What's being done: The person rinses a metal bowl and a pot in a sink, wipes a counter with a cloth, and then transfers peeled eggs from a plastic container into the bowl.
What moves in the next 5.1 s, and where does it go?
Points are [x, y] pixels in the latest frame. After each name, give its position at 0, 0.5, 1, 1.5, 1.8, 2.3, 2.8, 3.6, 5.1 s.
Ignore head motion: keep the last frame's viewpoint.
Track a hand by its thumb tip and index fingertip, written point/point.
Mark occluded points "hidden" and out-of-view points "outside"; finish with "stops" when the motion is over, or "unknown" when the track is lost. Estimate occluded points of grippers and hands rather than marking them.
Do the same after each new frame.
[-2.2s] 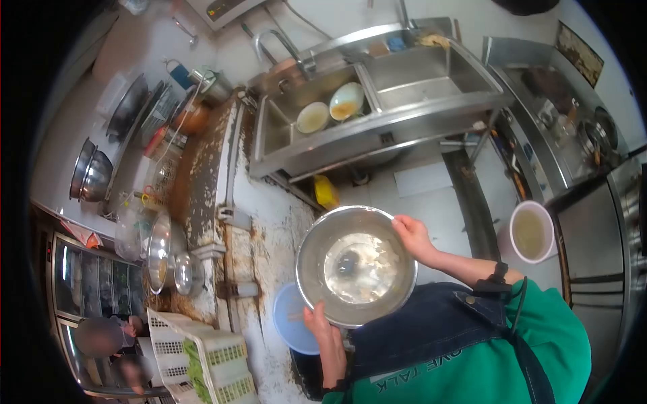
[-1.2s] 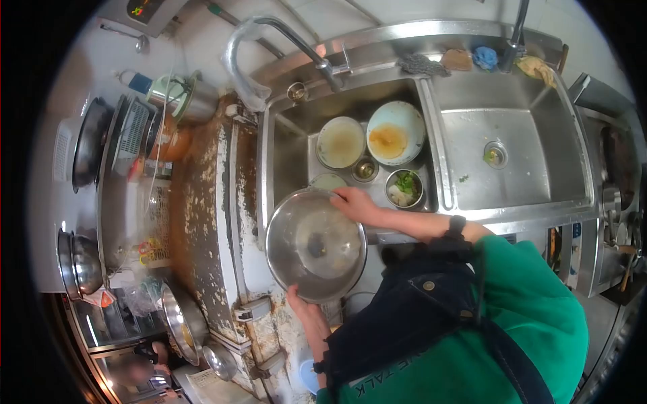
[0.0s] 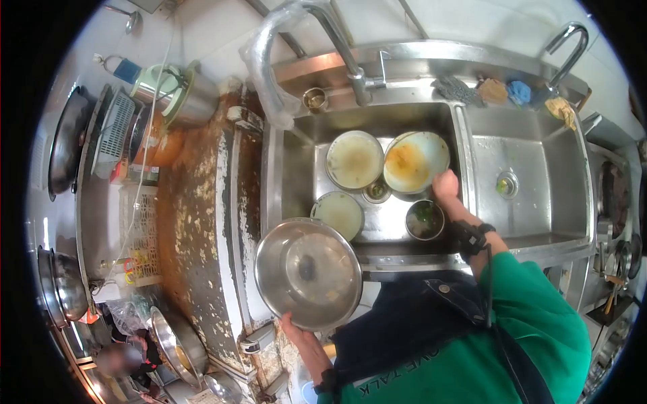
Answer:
large pale blue ceramic bowl: [417, 163] [389, 169] [346, 207] [336, 213] stops
white bowl with orange residue: hidden [410, 168] [410, 168] [406, 151] [410, 149] [413, 158] [399, 143] [349, 154] [349, 154]
white bowl with blue leaf pattern: hidden hidden hidden hidden hidden hidden [405, 178] [405, 178] [394, 143]
left hand: [290, 313]/[284, 304] [292, 313]/[287, 307] [297, 317]/[286, 309] [290, 310]/[296, 304] stops
right hand: [436, 171]/[439, 175] [413, 164]/[416, 160] [368, 207]/[372, 217] [434, 167]/[442, 162] [432, 173]/[443, 170] [430, 178]/[434, 182] [430, 142]/[431, 136] [412, 162]/[419, 157] [410, 132]/[415, 132]

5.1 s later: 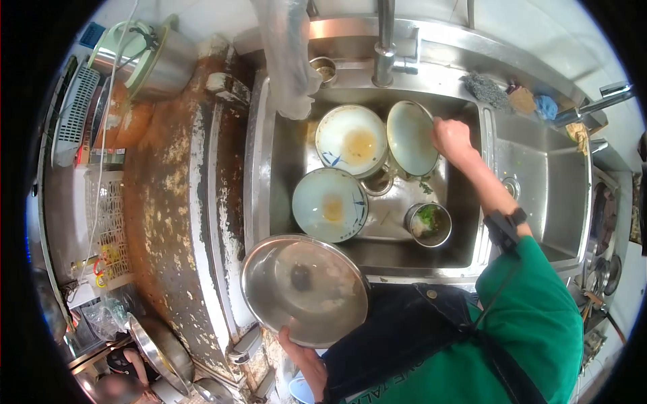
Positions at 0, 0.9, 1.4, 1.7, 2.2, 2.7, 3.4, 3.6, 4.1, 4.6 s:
large stainless steel bowl: [305, 290] [302, 295] [299, 299] [301, 296] [300, 296] [301, 300] [305, 303] [307, 306] [308, 302] [308, 297]
white bowl with blue leaf pattern: [412, 138] [355, 143] stops
green vegetable scraps: [423, 185] [418, 150] [410, 176] [412, 188] [399, 174] [375, 192] [378, 189] [379, 188] [381, 185] [421, 226]
right hand: [435, 131]/[441, 131] [409, 159]/[416, 144] [412, 181]/[412, 178] [413, 193]/[413, 192] [402, 176]/[400, 170] [368, 185]/[367, 183] [362, 178]/[356, 171] [362, 174]/[354, 167] [383, 189]/[385, 187] [422, 227]/[419, 220]

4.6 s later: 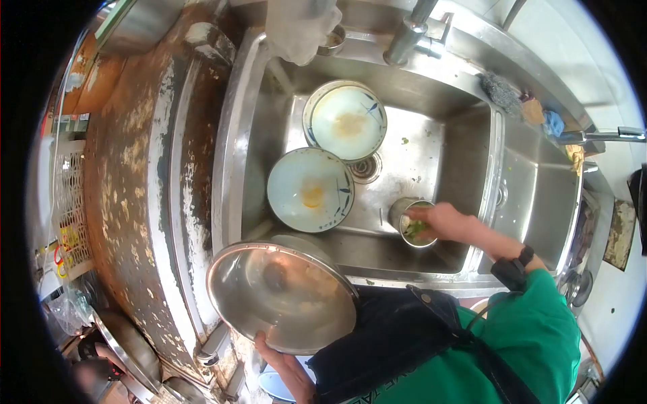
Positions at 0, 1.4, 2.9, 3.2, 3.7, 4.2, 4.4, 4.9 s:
large pale blue ceramic bowl: [310, 190] [310, 190] [440, 151] [414, 145] stops
white bowl with blue leaf pattern: [348, 122] [348, 122] [348, 122] [348, 122] [348, 122] [345, 124] [354, 124] [313, 199]
right hand: [417, 227]/[414, 219] [402, 222]/[396, 215] [472, 155]/[473, 155] [448, 148]/[449, 149] [450, 138]/[455, 127] [371, 135]/[383, 139] [384, 127]/[388, 131] [343, 185]/[349, 186]

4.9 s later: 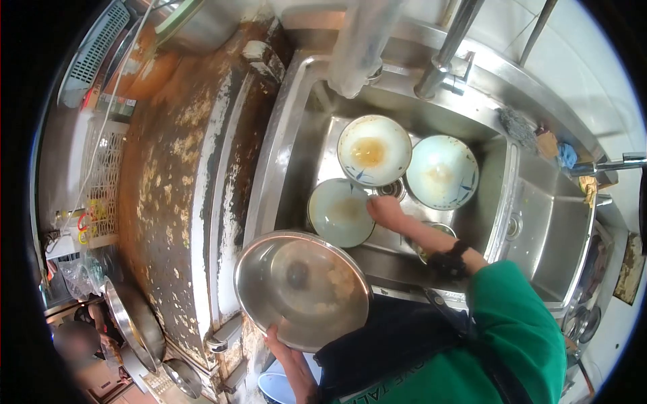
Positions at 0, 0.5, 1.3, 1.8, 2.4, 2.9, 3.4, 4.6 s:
white bowl with orange residue: [374, 149] [374, 146] [352, 147] stops
curved faucet spout wrapped in plastic: [369, 25] [369, 25] [369, 25] [369, 25] outside outside outside outside
chrome faucet lever: [468, 71] [468, 71] [461, 60] [483, 88] stops
left hand: [275, 325]/[272, 315] [273, 326]/[274, 316] [276, 322]/[275, 319] [279, 325]/[277, 324] [276, 322]/[276, 327] [277, 322]/[277, 324] [276, 319]/[278, 322] [280, 324]/[282, 327]
right hand: [370, 203]/[375, 204] [395, 169]/[391, 177] [468, 52]/[470, 46] [422, 111]/[420, 119] [336, 73]/[333, 83] [331, 87]/[336, 84] [330, 84]/[328, 89] [469, 63]/[473, 63]

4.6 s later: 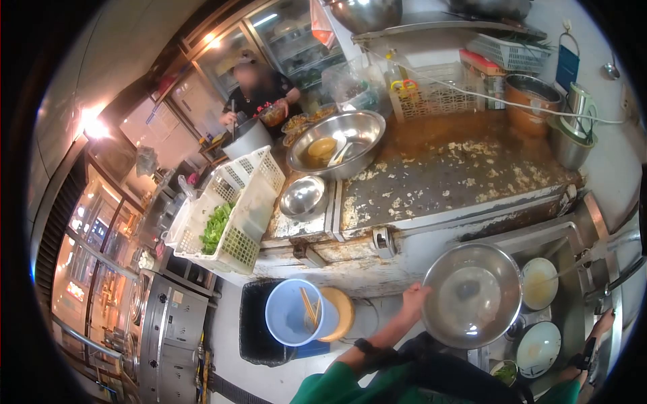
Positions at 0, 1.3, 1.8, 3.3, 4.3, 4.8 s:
large stainless steel bowl: [472, 295] [483, 299] [534, 329] [559, 356] [549, 287] [552, 280]
left hand: [430, 290]/[428, 292] [443, 287]/[442, 283] [511, 305]/[511, 299] [541, 338]/[533, 340] [520, 280]/[518, 277] [528, 267]/[526, 265]
right hand: [611, 307]/[611, 311] [530, 295]/[524, 297] [553, 357]/[554, 354] [567, 375]/[566, 375] [558, 356]/[555, 357] [615, 306]/[609, 312]

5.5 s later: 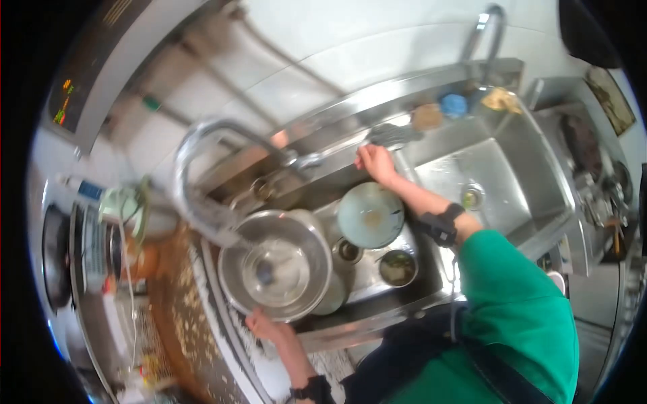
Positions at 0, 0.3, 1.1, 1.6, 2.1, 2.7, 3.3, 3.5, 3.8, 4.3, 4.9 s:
large stainless steel bowl: [275, 266] [281, 265] [282, 251] [295, 248] [291, 264] [304, 267] [263, 264] [271, 264] [265, 261] [278, 251] [269, 257]
gray steel wool scrubber: [393, 134] [393, 134] [369, 142] [272, 272] [314, 269] [262, 254] [286, 205] [264, 214] [303, 215] [259, 258] [289, 279]
left hand: [260, 306]/[257, 310] [261, 303]/[258, 307] [264, 290]/[259, 292] [278, 290]/[274, 298] [277, 298]/[273, 307] [274, 278]/[270, 288] [259, 304]/[256, 304] [251, 282]/[249, 293] [250, 294]/[248, 305] [267, 289]/[261, 294] [261, 290]/[257, 296]
right hand: [362, 146]/[360, 154] [444, 109]/[443, 110] [375, 152]/[370, 137] [279, 276]/[277, 267] [326, 262]/[318, 260] [275, 250]/[257, 245] [282, 221]/[286, 212] [259, 223]/[250, 212] [294, 229]/[305, 216] [261, 269]/[257, 255] [302, 280]/[299, 278]

